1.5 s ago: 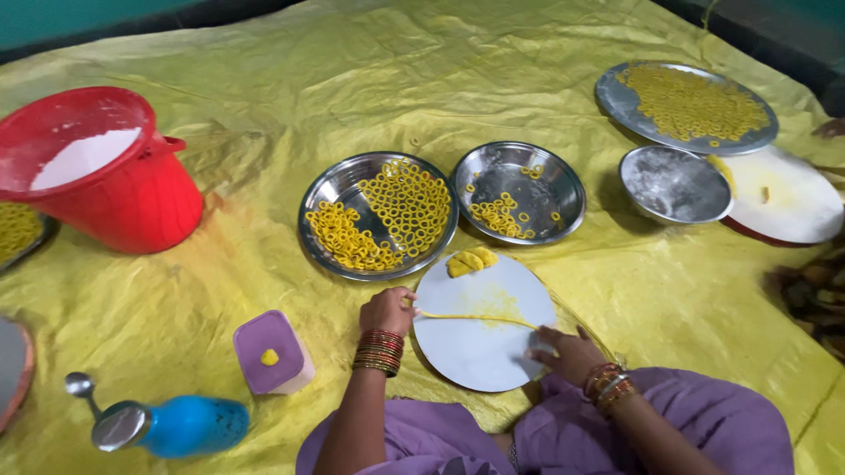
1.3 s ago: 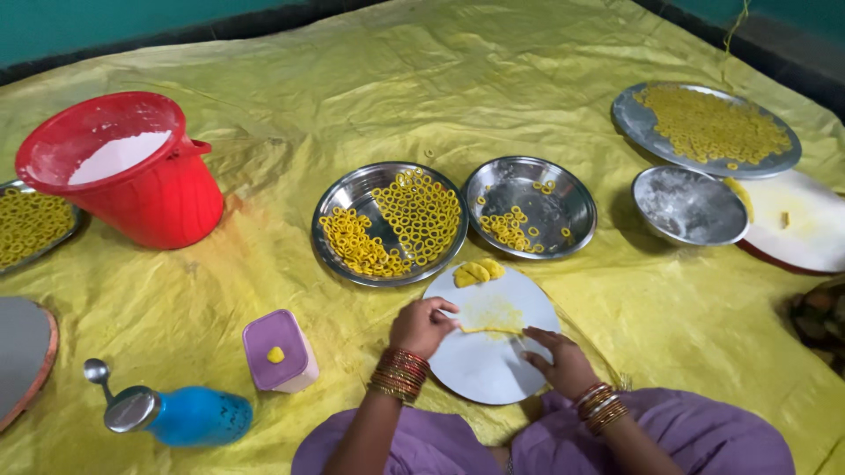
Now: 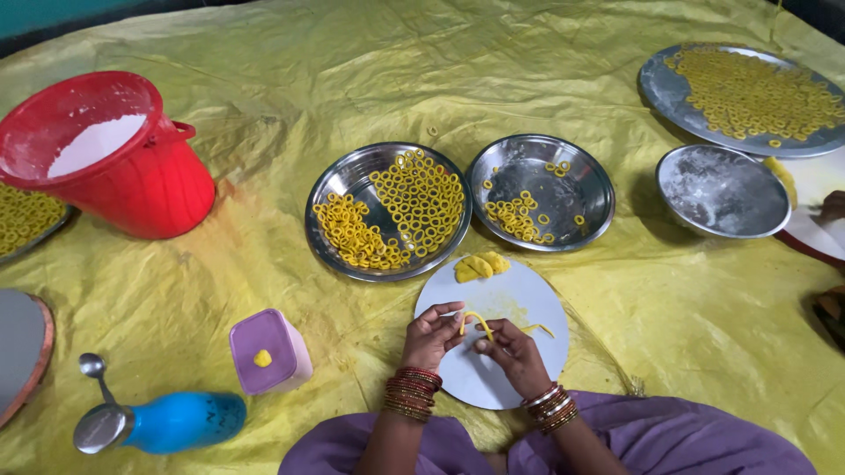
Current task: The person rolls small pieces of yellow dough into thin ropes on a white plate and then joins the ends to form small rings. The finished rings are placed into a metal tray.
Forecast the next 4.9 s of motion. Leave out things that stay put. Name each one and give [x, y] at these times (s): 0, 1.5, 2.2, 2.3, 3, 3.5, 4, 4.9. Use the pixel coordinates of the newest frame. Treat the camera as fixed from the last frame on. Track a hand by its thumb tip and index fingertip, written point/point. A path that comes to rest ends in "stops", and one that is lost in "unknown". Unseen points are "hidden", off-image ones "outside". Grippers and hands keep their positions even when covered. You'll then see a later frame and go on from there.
thin yellow dough rope: [487, 330] [495, 335] [496, 341] [495, 340] [494, 342] [499, 344] [499, 344] [499, 357]
left hand: [460, 318]/[461, 306] [475, 326]/[470, 304] [481, 337]/[495, 313] [480, 339]/[495, 311] [474, 329]/[467, 305] [478, 333]/[490, 313] [479, 342]/[491, 320] [469, 334]/[470, 314]
right hand: [482, 345]/[478, 332] [500, 335]/[487, 330] [501, 335]/[489, 340] [501, 335]/[490, 341] [500, 333]/[486, 337] [502, 333]/[488, 337] [509, 333]/[494, 340] [501, 329]/[480, 324]

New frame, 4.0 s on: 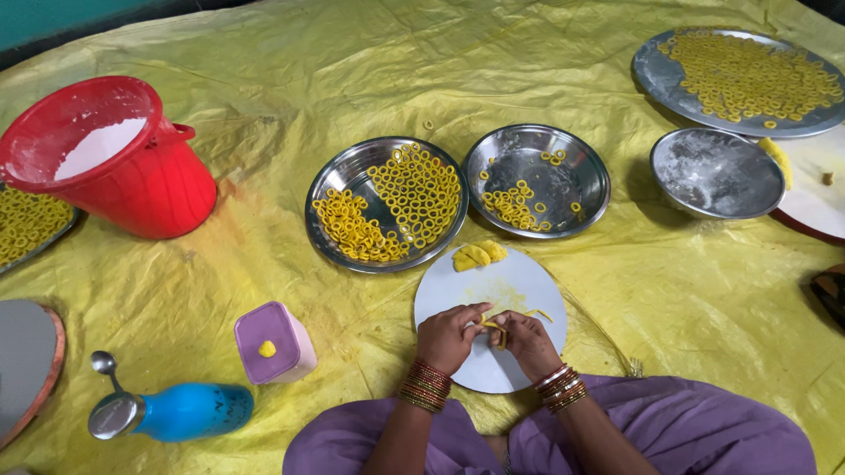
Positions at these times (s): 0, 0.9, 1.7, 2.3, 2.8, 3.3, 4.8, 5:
small yellow dough ring: hidden [475, 314] [480, 318] [482, 320] [484, 321] [490, 309] [550, 213] [550, 213]
left hand: [480, 325]/[491, 304] [470, 319]/[471, 299] [478, 322]/[475, 307] [476, 321]/[471, 300] [475, 320]/[474, 302] [466, 308]/[470, 300] [485, 310]/[485, 301] [486, 316]/[489, 298]
right hand: [510, 317]/[495, 324] [501, 313]/[481, 309] [494, 320]/[486, 313] [495, 321]/[486, 315] [496, 319]/[491, 315] [512, 307]/[499, 307] [501, 328]/[491, 324] [504, 322]/[492, 323]

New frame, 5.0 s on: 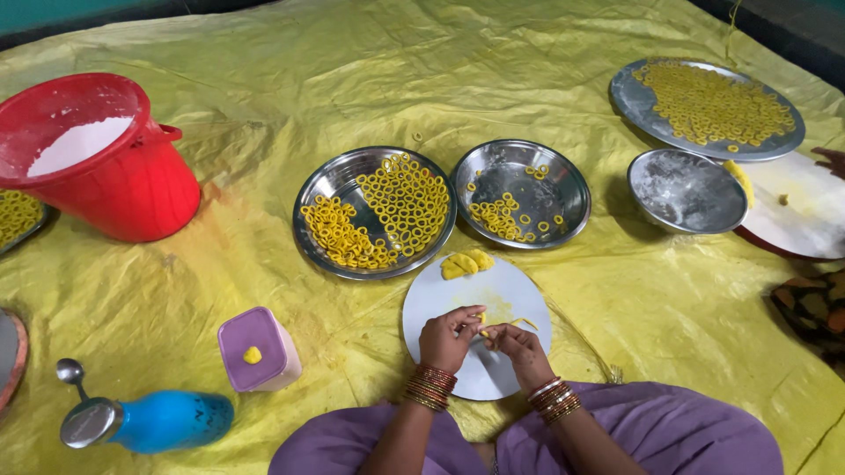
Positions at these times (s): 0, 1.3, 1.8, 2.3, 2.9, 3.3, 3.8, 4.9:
thin yellow dough rope: [491, 340] [486, 353] [479, 361] [479, 361] [479, 361] [490, 360] [496, 343] [486, 329]
small yellow dough ring: hidden [479, 322] [485, 331] [483, 332] [484, 335] [487, 316] [525, 262] [539, 199]
left hand: [481, 326]/[484, 308] [474, 323]/[473, 305] [479, 330]/[478, 314] [478, 331]/[477, 315] [475, 338]/[476, 311] [474, 335]/[477, 320] [467, 337]/[474, 322] [469, 316]/[471, 314]
right hand: [495, 333]/[483, 334] [482, 356]/[478, 344] [482, 352]/[482, 339] [499, 326]/[482, 322] [498, 333]/[487, 332] [495, 324]/[486, 307] [520, 267]/[516, 260] [491, 337]/[489, 328]

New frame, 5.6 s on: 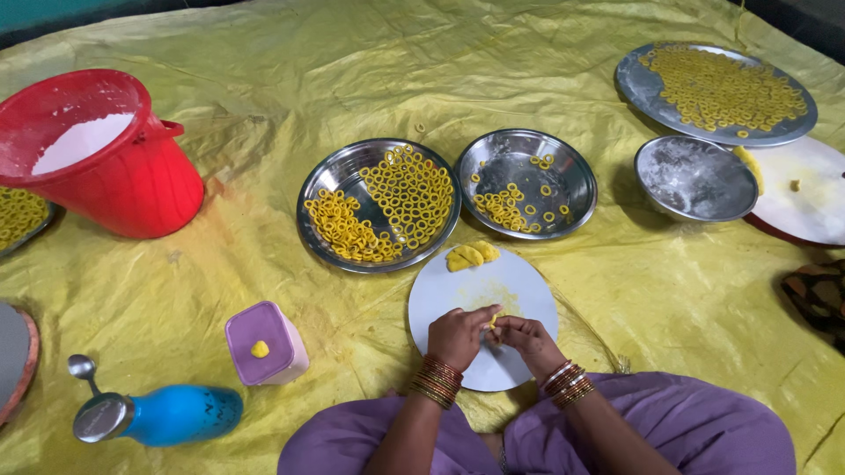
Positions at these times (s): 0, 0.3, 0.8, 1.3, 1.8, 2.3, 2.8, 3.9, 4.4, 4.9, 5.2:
thin yellow dough rope: [494, 331] [493, 336] [485, 345] [477, 352] stops
small yellow dough ring: hidden hidden [466, 308] [475, 310] [482, 321] [485, 326] [481, 319] [489, 320] [489, 323] stops
left hand: [481, 322]/[498, 306] [480, 326]/[495, 303] [471, 312]/[461, 291] [469, 309]/[468, 294] [480, 322]/[473, 297] [481, 327]/[468, 295] [476, 319]/[471, 299] [485, 323]/[481, 302] [480, 314]/[480, 303] [483, 326]/[483, 303] [482, 329]/[481, 301]
right hand: [499, 332]/[489, 330] [501, 333]/[488, 327] [487, 339]/[485, 318] [491, 340]/[483, 326] [495, 324]/[483, 310] [498, 325]/[487, 320] [495, 328]/[489, 311] [493, 331]/[489, 317] [498, 325]/[490, 314] [501, 322]/[495, 315] [499, 327]/[491, 321]

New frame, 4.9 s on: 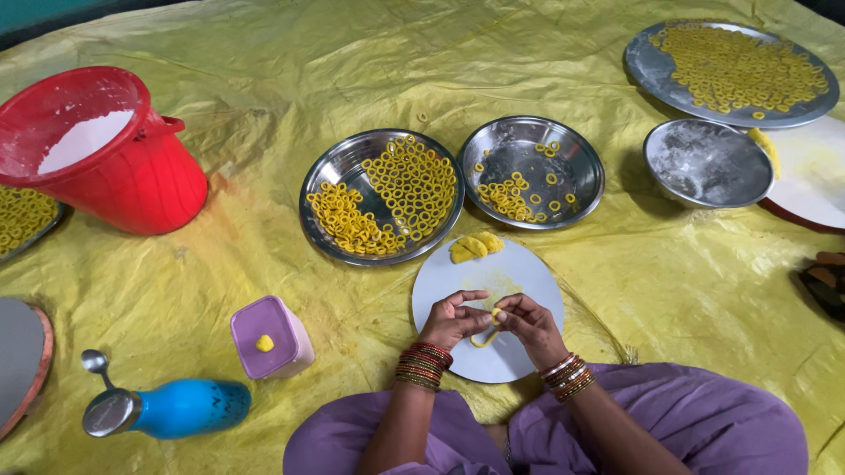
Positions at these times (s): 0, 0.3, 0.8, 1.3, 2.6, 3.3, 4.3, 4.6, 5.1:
thin yellow dough rope: [482, 344] [482, 344] [482, 344] [482, 344] [482, 344] [499, 334] [499, 314] [498, 312] [487, 311]
left hand: [486, 319]/[486, 295] [485, 322]/[484, 294] [485, 331]/[485, 296] [479, 319]/[478, 291] [485, 322]/[479, 295] [483, 331]/[479, 316] [482, 314]/[479, 314] [487, 315]/[494, 305] [476, 303]/[475, 282]
right hand: [504, 315]/[499, 308] [503, 320]/[495, 314] [499, 329]/[491, 323] [501, 324]/[486, 312] [496, 324]/[485, 315] [537, 227]/[531, 213] [518, 310]/[517, 301] [515, 309]/[509, 308] [501, 321]/[494, 313]

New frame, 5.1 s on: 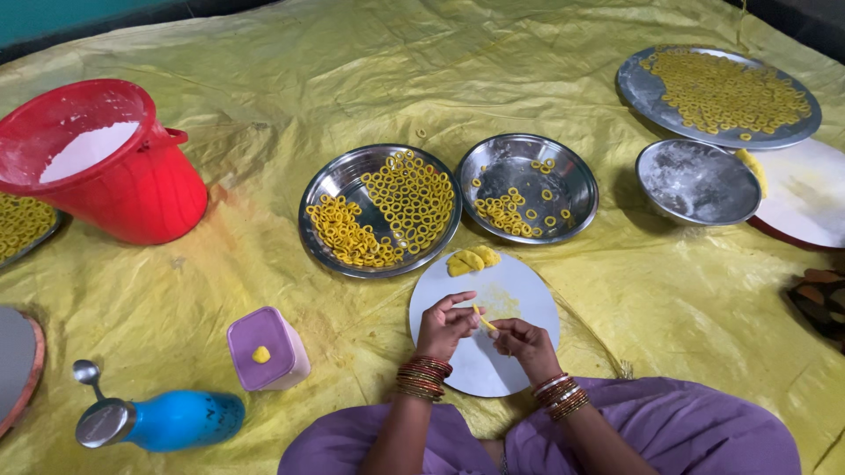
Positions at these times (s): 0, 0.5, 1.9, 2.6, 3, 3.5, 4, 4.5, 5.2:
thin yellow dough rope: [487, 323] [490, 327] [499, 334] [504, 349] stops
left hand: [476, 316]/[475, 294] [484, 328]/[493, 304] [488, 336]/[472, 298] [480, 333]/[473, 299] [479, 321]/[475, 303] [483, 328]/[478, 307] [483, 327]/[477, 308] [484, 334]/[477, 309] [478, 324]/[475, 306]

